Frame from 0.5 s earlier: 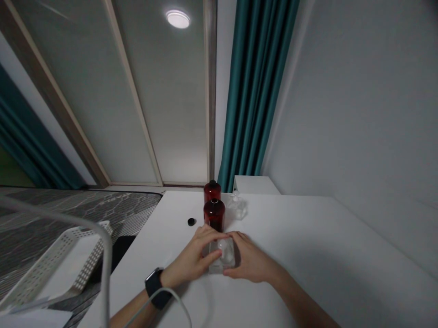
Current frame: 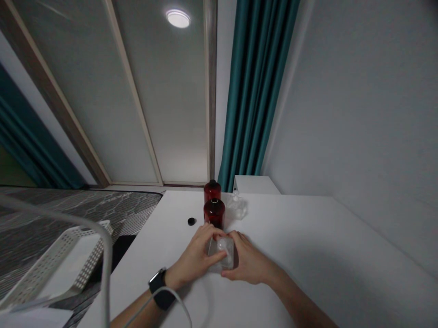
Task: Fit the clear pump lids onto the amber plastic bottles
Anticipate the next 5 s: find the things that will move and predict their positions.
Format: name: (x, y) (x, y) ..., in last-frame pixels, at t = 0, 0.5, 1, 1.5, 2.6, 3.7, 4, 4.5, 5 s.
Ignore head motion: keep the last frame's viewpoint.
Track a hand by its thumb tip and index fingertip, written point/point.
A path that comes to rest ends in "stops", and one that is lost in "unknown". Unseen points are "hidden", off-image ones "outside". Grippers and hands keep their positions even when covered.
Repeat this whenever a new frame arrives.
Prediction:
clear pump lid: (222, 244) (223, 244) (229, 242) (230, 244) (229, 244) (229, 244) (229, 244) (232, 239) (241, 228)
left hand: (226, 250)/(225, 239) (219, 270)/(223, 239) (223, 277)/(225, 243) (220, 274)/(217, 244) stops
right hand: (224, 275)/(223, 245) (223, 267)/(223, 236) (238, 248)/(231, 226) (233, 251)/(228, 222) (230, 256)/(226, 221) (235, 255)/(228, 220) (226, 257)/(222, 225) (231, 244)/(223, 228) (240, 233)/(237, 216)

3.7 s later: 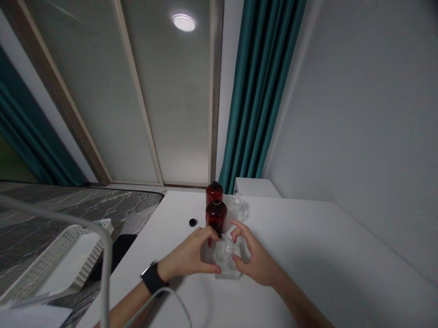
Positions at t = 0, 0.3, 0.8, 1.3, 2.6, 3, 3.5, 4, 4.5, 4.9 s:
clear pump lid: (231, 246) (231, 246) (234, 241) (243, 230) (247, 227) (245, 229) (244, 228) (245, 227) (247, 225) (244, 229)
right hand: (237, 258)/(230, 222) (227, 259)/(224, 227) (233, 246)/(225, 230) (242, 235)/(239, 218) (247, 226)/(245, 214) (243, 231)/(241, 216) (244, 231)/(241, 215) (244, 231)/(242, 214) (246, 228)/(246, 211) (244, 231)/(241, 215)

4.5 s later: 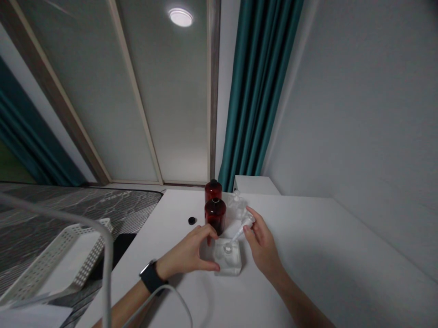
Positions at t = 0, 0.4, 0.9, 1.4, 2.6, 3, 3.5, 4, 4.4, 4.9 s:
clear pump lid: (246, 222) (243, 226) (243, 224) (244, 223) (246, 223) (259, 222) (258, 221) stops
left hand: (221, 271)/(216, 244) (220, 271)/(216, 243) (221, 270)/(216, 244) (220, 272)/(217, 244) (220, 269)/(217, 244) (219, 267)/(217, 244) (217, 266)/(216, 244) (217, 267)/(217, 244) (207, 234)/(209, 238) (208, 223)/(204, 203)
right hand: (245, 226)/(245, 209) (243, 228)/(240, 212) (242, 226)/(240, 209) (243, 227)/(240, 211) (246, 219)/(246, 213) (254, 221)/(251, 213) (254, 220)/(253, 212) (260, 213)/(258, 208) (233, 247)/(227, 233) (229, 280)/(222, 242)

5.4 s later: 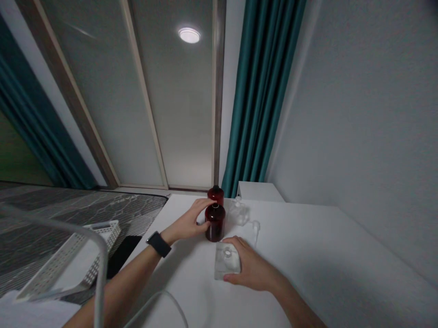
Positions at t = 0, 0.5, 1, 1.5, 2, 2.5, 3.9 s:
amber plastic bottle: (215, 223) (212, 226) (212, 236) (213, 242) (211, 235) (212, 239) (215, 243)
clear square bottle: (227, 261) (230, 259) (237, 244) (237, 240) (238, 239) (237, 241) (242, 245)
left hand: (209, 222)/(218, 203) (217, 228)/(213, 209) (220, 242)/(212, 213) (222, 249)/(214, 221) (218, 249)/(214, 221) (221, 256)/(219, 224) (219, 260)/(221, 226)
right hand: (228, 281)/(221, 246) (229, 277)/(224, 244) (235, 257)/(234, 229) (231, 250)/(238, 221) (233, 248)/(244, 216) (235, 251)/(243, 214) (238, 255)/(236, 220)

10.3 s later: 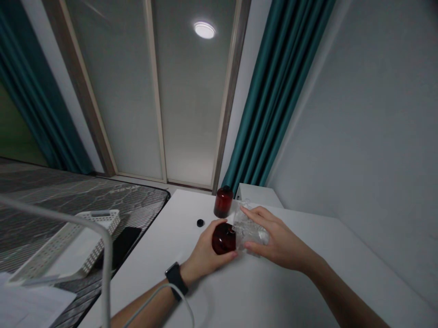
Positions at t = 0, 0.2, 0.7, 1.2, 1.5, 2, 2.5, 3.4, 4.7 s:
right hand: (245, 243)/(236, 206) (246, 243)/(237, 207) (246, 244)/(237, 207) (246, 244)/(237, 208) (246, 244)/(237, 208) (247, 242)/(246, 212) (248, 242)/(245, 215) stops

